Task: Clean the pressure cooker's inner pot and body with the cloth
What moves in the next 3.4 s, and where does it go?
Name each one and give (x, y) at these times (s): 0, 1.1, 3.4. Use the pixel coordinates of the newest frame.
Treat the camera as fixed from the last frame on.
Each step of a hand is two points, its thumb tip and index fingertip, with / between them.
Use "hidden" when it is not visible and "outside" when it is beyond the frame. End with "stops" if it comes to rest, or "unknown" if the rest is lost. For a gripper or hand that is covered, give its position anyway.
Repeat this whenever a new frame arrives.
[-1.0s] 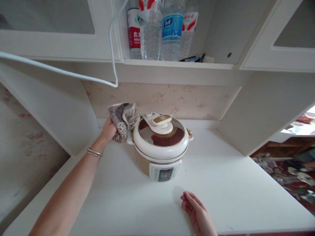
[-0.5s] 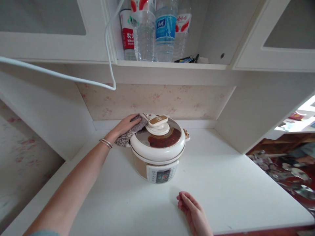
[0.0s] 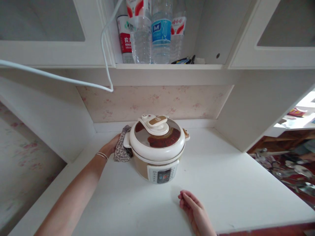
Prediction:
grey patterned cloth: (122, 146) (114, 187) (140, 183)
white and gold pressure cooker: (157, 147) (157, 147) (187, 130)
left hand: (129, 131)/(132, 132) (128, 182)/(131, 172) (168, 148)/(167, 140)
right hand: (185, 193)/(181, 193) (120, 190)/(122, 177) (146, 186)/(141, 182)

